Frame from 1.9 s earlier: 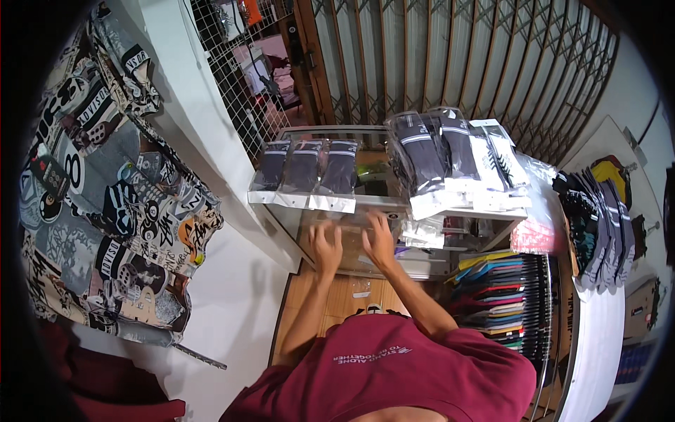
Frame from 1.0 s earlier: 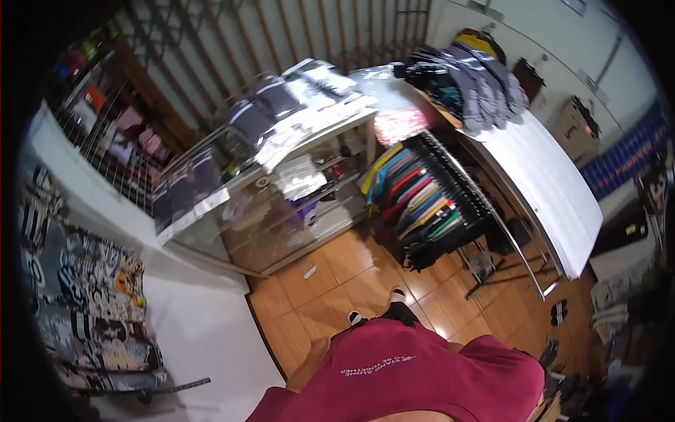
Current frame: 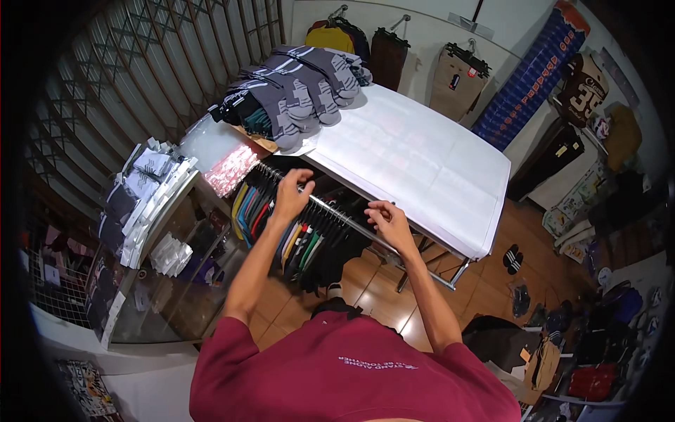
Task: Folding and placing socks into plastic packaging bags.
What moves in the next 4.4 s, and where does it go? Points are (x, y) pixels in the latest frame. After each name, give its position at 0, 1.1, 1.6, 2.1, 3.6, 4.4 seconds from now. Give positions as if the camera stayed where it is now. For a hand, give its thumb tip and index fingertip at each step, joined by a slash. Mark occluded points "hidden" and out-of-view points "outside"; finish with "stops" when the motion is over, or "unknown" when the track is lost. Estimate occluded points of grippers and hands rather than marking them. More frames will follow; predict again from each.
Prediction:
long grey sock with white stripes: (302, 87) (302, 87) (349, 146) (407, 173) (438, 173) (421, 172)
left hand: (310, 184)/(308, 175) (327, 145)/(327, 132) (334, 154)/(311, 143) (364, 153)/(359, 134) (392, 205)/(405, 193) (369, 150)/(367, 132)
right hand: (370, 211)/(368, 207) (342, 128)/(335, 138) (399, 168)/(398, 172) (456, 220)/(456, 220) (442, 177)/(445, 170) (470, 199)/(496, 198)

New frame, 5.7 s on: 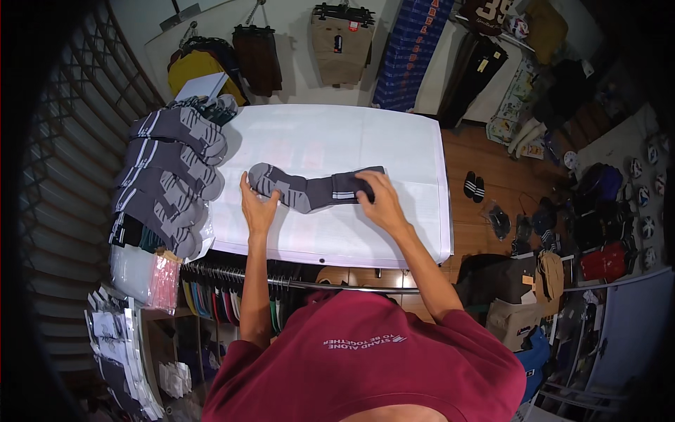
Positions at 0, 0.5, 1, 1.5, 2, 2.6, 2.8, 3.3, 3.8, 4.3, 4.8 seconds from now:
long grey sock with white stripes: (319, 191) (328, 189) (345, 185) (344, 191) stops
clear plastic bag with white header: hidden hidden hidden hidden hidden hidden (187, 373) (186, 364) (197, 351) (208, 335) (254, 260)
left hand: (275, 192)/(244, 173) (299, 175)/(268, 155) (347, 211)/(346, 192) (261, 305)/(251, 300) (204, 374)/(200, 374) (172, 363)/(170, 367) (175, 369)/(172, 372) (183, 371)/(183, 370) (191, 372)/(196, 365) (185, 360)/(199, 344) (193, 274)/(188, 272)
right hand: (360, 195)/(358, 176) (370, 196)/(369, 177) (374, 195)/(367, 175) (344, 203)/(338, 181) (227, 342)/(221, 338) (187, 357)/(186, 354) (180, 363)/(178, 363) (178, 356)/(180, 351) (204, 346)/(200, 340) (239, 319)/(233, 311) (307, 240)/(300, 227)

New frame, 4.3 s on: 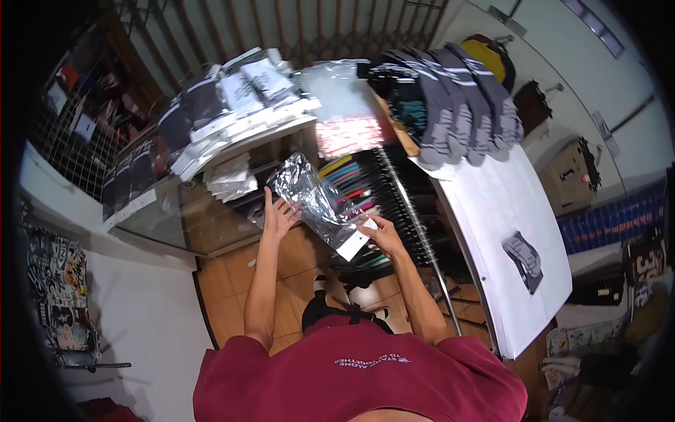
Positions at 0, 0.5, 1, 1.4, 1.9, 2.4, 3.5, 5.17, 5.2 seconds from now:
long grey sock with white stripes: (523, 262) (523, 262) (516, 249) (531, 261) (530, 266) (516, 261) (514, 255) (505, 209) (505, 208)
clear plastic bag with white header: (316, 204) (455, 225) (521, 176) (509, 205) (511, 201) (511, 198) (513, 198) (506, 197) (505, 196)
left hand: (267, 187)/(286, 195) (413, 172)/(412, 167) (498, 150)/(505, 151) (486, 236)/(492, 233) (492, 237)/(496, 227) (494, 233)/(495, 227) (493, 226)/(496, 223) (482, 234)/(488, 208) (482, 234)/(488, 208)
right hand: (358, 228)/(358, 218) (483, 255)/(486, 245) (512, 270)/(526, 251) (516, 275)/(533, 271) (516, 274)/(536, 266) (509, 280)/(524, 264) (506, 274)/(518, 258) (496, 241)/(503, 227) (497, 241)/(503, 226)

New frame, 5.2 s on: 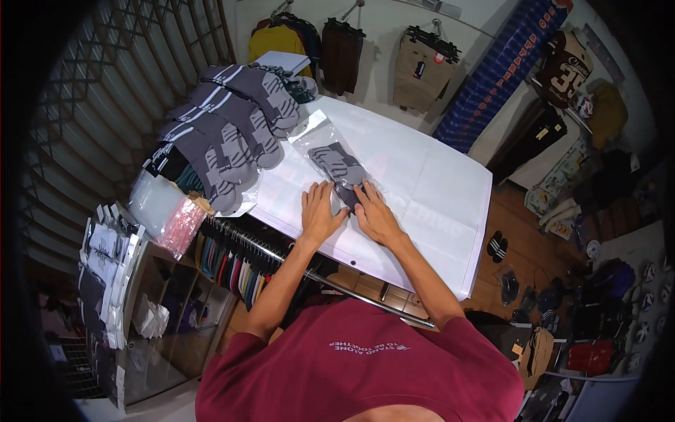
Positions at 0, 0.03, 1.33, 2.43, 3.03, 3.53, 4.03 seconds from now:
left hand: (344, 210)/(329, 183) (344, 210)/(330, 183) (330, 216)/(336, 194) (324, 217)/(325, 214) (326, 201)/(320, 207) (327, 202)/(340, 195) (341, 210)/(345, 202)
right hand: (357, 208)/(358, 188) (358, 207)/(357, 187) (385, 227)/(380, 208) (374, 210)/(375, 207) (369, 202)/(372, 205) (370, 202)/(373, 204) (361, 217)/(360, 203)

